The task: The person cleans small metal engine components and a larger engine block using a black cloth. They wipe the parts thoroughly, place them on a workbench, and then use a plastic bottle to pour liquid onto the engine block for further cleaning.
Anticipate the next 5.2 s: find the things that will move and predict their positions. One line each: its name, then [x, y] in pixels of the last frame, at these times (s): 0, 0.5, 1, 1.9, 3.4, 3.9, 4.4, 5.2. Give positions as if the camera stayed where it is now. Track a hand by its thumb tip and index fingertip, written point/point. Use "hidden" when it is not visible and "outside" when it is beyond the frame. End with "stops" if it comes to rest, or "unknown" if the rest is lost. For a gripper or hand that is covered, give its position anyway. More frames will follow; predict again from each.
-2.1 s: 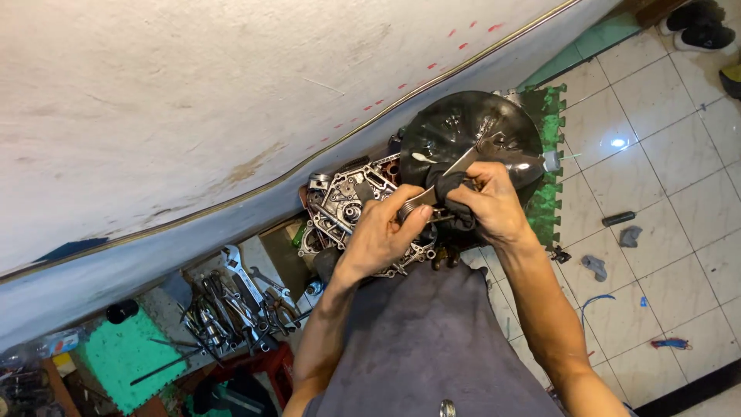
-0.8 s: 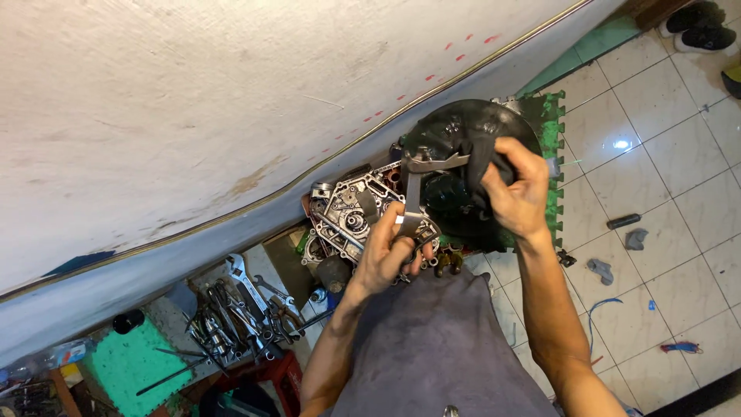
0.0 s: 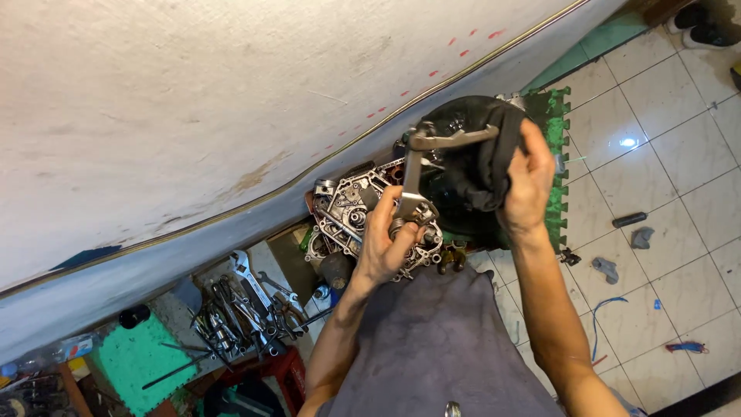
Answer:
metal gear shift lever arm: [413, 168] [405, 148] [454, 180] [487, 241] [451, 254] [389, 170] [297, 248] [307, 250]
black cloth: [496, 156] [438, 205] [466, 203] [439, 197] [434, 189] [416, 201] [400, 197] [356, 186]
left hand: [410, 223]/[416, 203] [410, 197]/[415, 173] [447, 241]/[432, 177] [417, 198]/[419, 206] [393, 194]/[413, 178] [390, 229]/[395, 206] [343, 269]/[327, 248] [324, 255]/[341, 258]
right hand: [500, 153]/[499, 128] [437, 194]/[433, 197] [470, 191]/[443, 167] [457, 234]/[453, 220] [441, 185]/[441, 186] [402, 202]/[395, 192] [403, 179]/[404, 169] [370, 204]/[371, 198]

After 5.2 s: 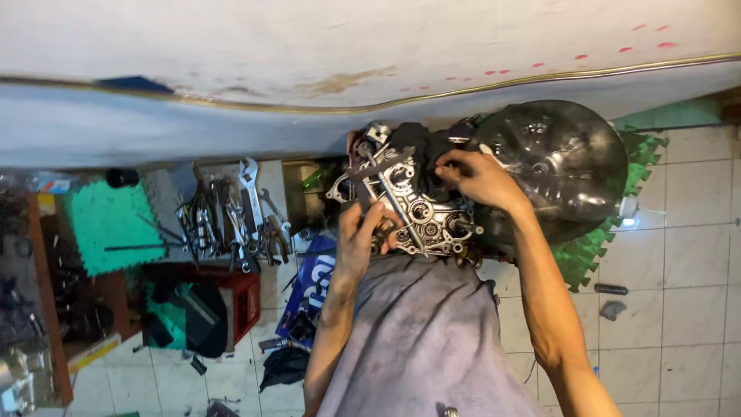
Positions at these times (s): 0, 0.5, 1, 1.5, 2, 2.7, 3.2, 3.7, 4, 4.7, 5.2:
metal gear shift lever arm: [361, 191] [387, 188] [330, 202] [228, 275] [189, 295] [242, 242] [338, 185] [334, 187] [334, 190] [286, 219] [204, 290]
long steel shift shaft: [395, 203] [395, 203] [395, 203] [395, 203] [395, 203] [395, 203] [395, 203] [412, 191] [418, 192] [308, 230] [182, 271]
left hand: [378, 204]/[390, 215] [399, 223]/[408, 210] [351, 229]/[356, 219] [266, 268]/[264, 258] [229, 284]/[210, 273] [286, 266]/[270, 233] [360, 232]/[363, 196] [363, 230]/[363, 189] [360, 227]/[362, 194] [314, 240]/[318, 221] [218, 301]/[227, 272]
right hand: [437, 176]/[437, 169] [440, 159]/[445, 129] [390, 205]/[392, 188] [261, 287]/[249, 266] [232, 296]/[200, 271] [290, 270]/[283, 239] [411, 229]/[419, 214] [433, 239]/[445, 201] [441, 239]/[449, 208] [350, 257]/[344, 244] [236, 279]/[238, 265]

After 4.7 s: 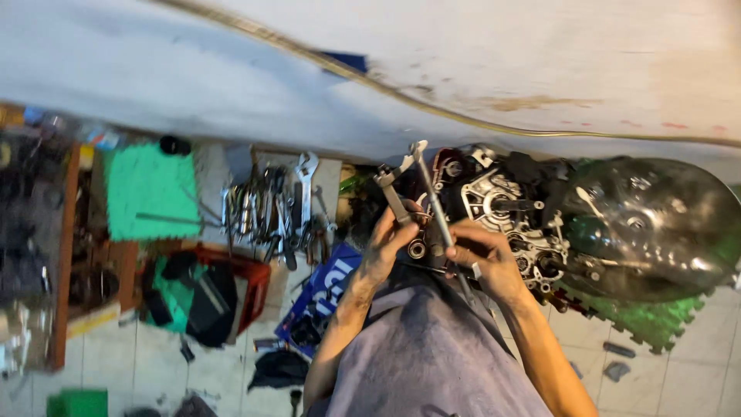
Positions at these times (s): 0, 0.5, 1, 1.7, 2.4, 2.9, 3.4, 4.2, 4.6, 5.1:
metal gear shift lever arm: [393, 199] [229, 284] [204, 296] [169, 238] [56, 209] [17, 215] [22, 216] [130, 145] stops
long steel shift shaft: [439, 214] [302, 219] [248, 268] [224, 222] [89, 191] [55, 177] [41, 178] [139, 123] stops
left hand: [413, 227]/[417, 210] [299, 262]/[311, 236] [294, 257]/[293, 247] [266, 221]/[265, 222] [174, 202]/[154, 204] [123, 204]/[120, 204] [128, 209]/[119, 202] [221, 242]/[218, 241] [284, 228]/[279, 224] [272, 173]/[271, 165]
right hand: [446, 253]/[439, 239] [326, 245]/[332, 232] [293, 273]/[291, 256] [281, 229]/[274, 222] [157, 193]/[158, 186] [130, 175]/[130, 170] [117, 168]/[113, 165] [231, 201]/[223, 195] [262, 200]/[255, 195] [275, 214]/[270, 210]

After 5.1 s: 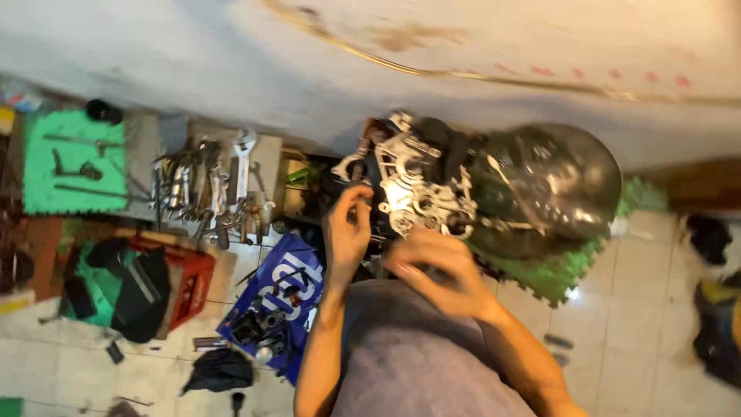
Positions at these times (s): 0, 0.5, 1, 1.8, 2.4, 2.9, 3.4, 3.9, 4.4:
black cloth: [441, 142] [441, 142] [483, 168] [405, 222] [390, 240] [397, 229] [374, 189] [398, 195] [391, 192]
left hand: [371, 201]/[370, 191] [429, 229]/[430, 222] [433, 267]/[437, 262] [452, 256]/[453, 236] [443, 276]/[442, 271] [451, 268]/[457, 256] [448, 218]/[445, 210] [437, 235]/[452, 219] [447, 224]/[436, 210]
right hand: [398, 269]/[395, 263] [550, 289]/[549, 282] [522, 205]/[532, 185] [490, 342]/[490, 333] [491, 346]/[489, 335] [492, 345]/[490, 335] [494, 343]/[494, 333] [491, 342]/[490, 333] [490, 340]/[489, 330]

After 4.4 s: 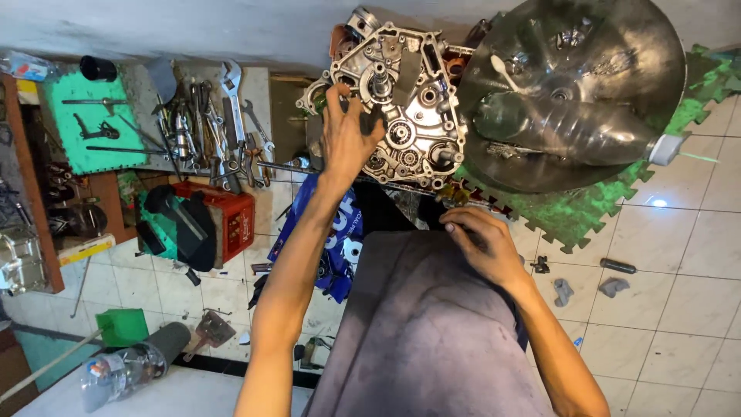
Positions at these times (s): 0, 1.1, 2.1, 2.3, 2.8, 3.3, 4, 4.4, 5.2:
black cloth: [366, 119] [368, 117] [340, 128] [359, 129] [355, 108] [355, 143] [372, 155] [331, 169] [358, 170]
left hand: [379, 124]/[361, 114] [373, 146]/[389, 126] [322, 122]/[328, 117] [369, 136]/[350, 125] [367, 111]/[346, 122] [361, 163]/[355, 133] [383, 171]/[380, 154] [315, 162]/[311, 155] [367, 186]/[361, 156]
right hand: [450, 227]/[446, 217] [445, 220]/[439, 210] [439, 222]/[434, 213] [438, 222]/[434, 214] [437, 224]/[434, 216] [437, 227]/[432, 218] [441, 223]/[437, 215] [429, 209]/[426, 203] [382, 149]/[396, 149]

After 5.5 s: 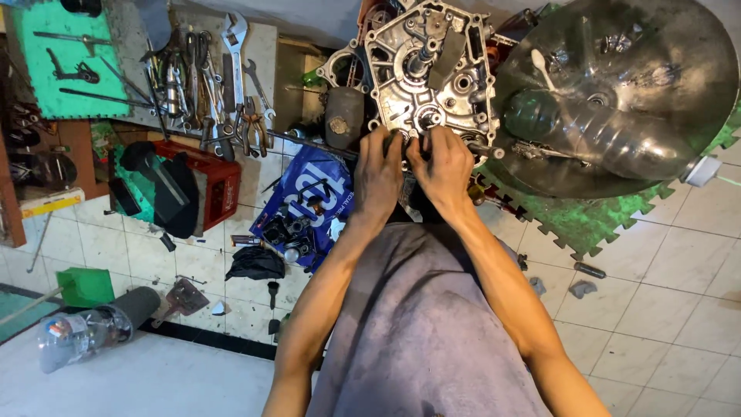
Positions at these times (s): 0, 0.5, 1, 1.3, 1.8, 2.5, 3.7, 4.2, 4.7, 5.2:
black cloth: [388, 147] [391, 135] [349, 153] [357, 174] [389, 63] [378, 75] [375, 75] [377, 73] [375, 77] [381, 74]
left hand: [398, 156]/[399, 132] [407, 150]/[403, 121] [323, 133]/[324, 121] [324, 141]/[327, 133] [390, 105]/[397, 83] [408, 148]/[404, 132] [409, 137]/[401, 130] stops
right hand: [413, 143]/[429, 145] [415, 144]/[434, 147] [417, 143]/[436, 148] [446, 191]/[455, 197] [463, 212]/[477, 218] [467, 209]/[480, 218] [465, 207]/[481, 216] [465, 207]/[480, 217] [423, 185]/[437, 164] [456, 192]/[464, 180]

